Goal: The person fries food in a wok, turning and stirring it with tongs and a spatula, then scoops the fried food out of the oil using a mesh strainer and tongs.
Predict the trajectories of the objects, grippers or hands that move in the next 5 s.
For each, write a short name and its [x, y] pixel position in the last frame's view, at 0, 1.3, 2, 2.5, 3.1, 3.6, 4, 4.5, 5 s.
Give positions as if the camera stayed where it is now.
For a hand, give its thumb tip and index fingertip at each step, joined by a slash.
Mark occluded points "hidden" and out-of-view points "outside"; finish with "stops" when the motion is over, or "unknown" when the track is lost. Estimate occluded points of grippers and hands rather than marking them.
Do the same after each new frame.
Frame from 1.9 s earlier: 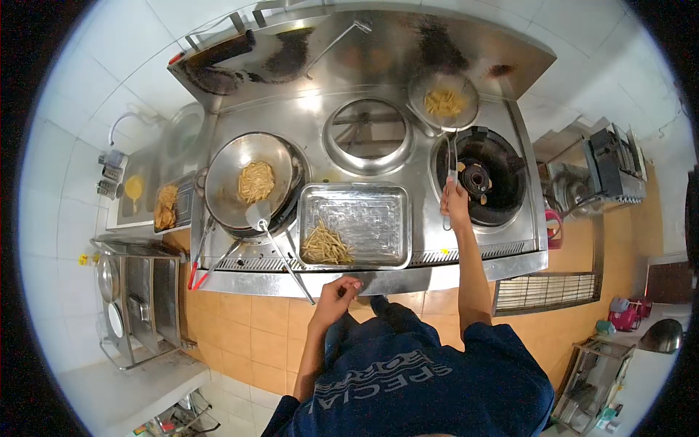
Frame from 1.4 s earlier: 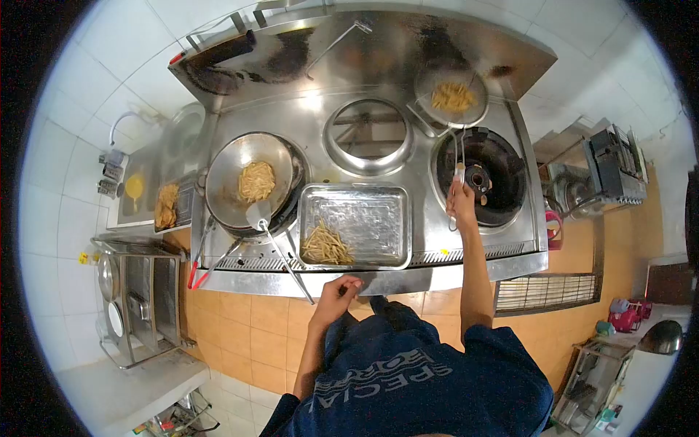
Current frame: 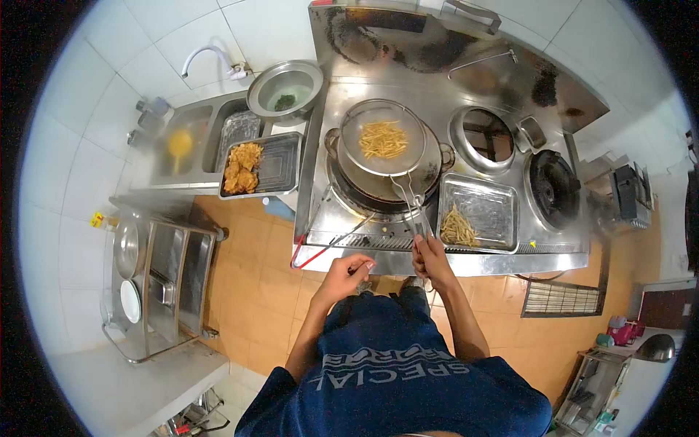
long-handled mesh strainer: [388, 156] [415, 147] [401, 163] [406, 167] [403, 166] [394, 159] [385, 156] [375, 168] [369, 175]
red-handled metal tongs: [322, 234] [322, 234] [322, 234] [322, 234] [322, 234] [322, 234] [322, 234] [329, 231] [347, 236]
batch of golden fries: [383, 140] [412, 118] [398, 141] [407, 148] [402, 149] [395, 141] [388, 139] [382, 150] [380, 161]
left hand: [370, 264]/[373, 262] [376, 258]/[380, 256] [378, 257]/[381, 256] [378, 259]/[381, 259] [407, 242]/[414, 249] [380, 228]/[382, 244] [355, 221]/[353, 242] [340, 212]/[335, 233] [328, 221]/[323, 240]
right hand: [417, 234]/[417, 247] [429, 244]/[426, 256] [419, 247]/[417, 259] [420, 245]/[419, 258] [408, 256]/[401, 244] [368, 269]/[364, 269] [296, 251]/[299, 248] [313, 246]/[335, 247] [318, 240]/[355, 235]

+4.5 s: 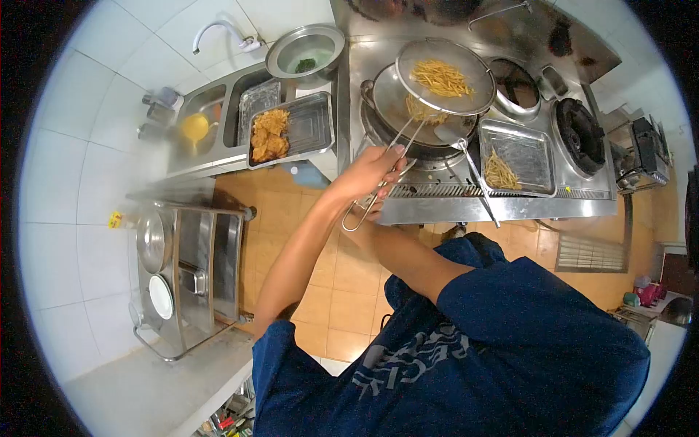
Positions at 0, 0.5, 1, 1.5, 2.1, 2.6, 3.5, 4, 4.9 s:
long-handled mesh strainer: [436, 97] [425, 108] [415, 95] [409, 88] [414, 103] [439, 113] [445, 115] [436, 93] [442, 99]
red-handled metal tongs: [375, 184] [397, 185] [393, 204] [412, 205] [522, 128] [487, 116] [488, 109] [473, 90] [464, 93]
batch of golden fries: [440, 79] [434, 94] [420, 80] [413, 72] [415, 89] [440, 95] [436, 94] [432, 71] [439, 77]
left hand: [404, 145]/[398, 169] [388, 158]/[383, 181] [371, 149]/[367, 172] [363, 146]/[360, 170] [382, 163]/[380, 183] [410, 181]/[407, 202] [415, 175]/[412, 195] [410, 143]/[407, 166] [412, 150]/[408, 172]
right hand: [360, 199]/[382, 200] [366, 192]/[403, 184] [377, 217]/[412, 179] [419, 230]/[434, 204] [543, 162]/[548, 136] [512, 135]/[509, 116] [511, 126]/[507, 113] [500, 103]/[496, 88] [493, 108]/[489, 91]

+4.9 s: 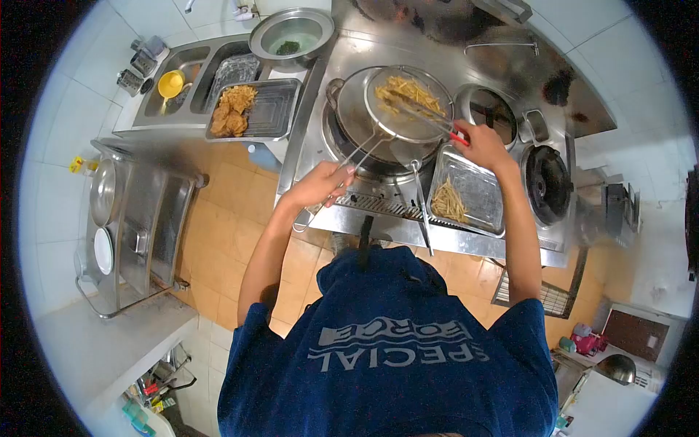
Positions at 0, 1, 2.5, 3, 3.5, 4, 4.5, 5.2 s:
long-handled mesh strainer: [401, 119] [365, 96] [250, 108] [248, 104] [253, 91] [262, 99] [260, 99] [244, 100]
red-handled metal tongs: [429, 117] [453, 99] [277, 113] [269, 129] [282, 123] [296, 126] stops
batch of golden fries: [406, 95] [371, 72] [263, 104] stops
left hand: [353, 165]/[344, 185] [324, 166]/[324, 189] [239, 170]/[236, 182] [239, 170]/[235, 181] [236, 168]/[233, 176] [245, 179]/[242, 183] [241, 180]/[237, 183] [230, 174]/[230, 180]
right hand: [455, 139]/[458, 121] [456, 131]/[468, 115] [279, 138]/[296, 131] [270, 150]/[287, 147] [279, 145]/[298, 142] [291, 152]/[307, 153] stops

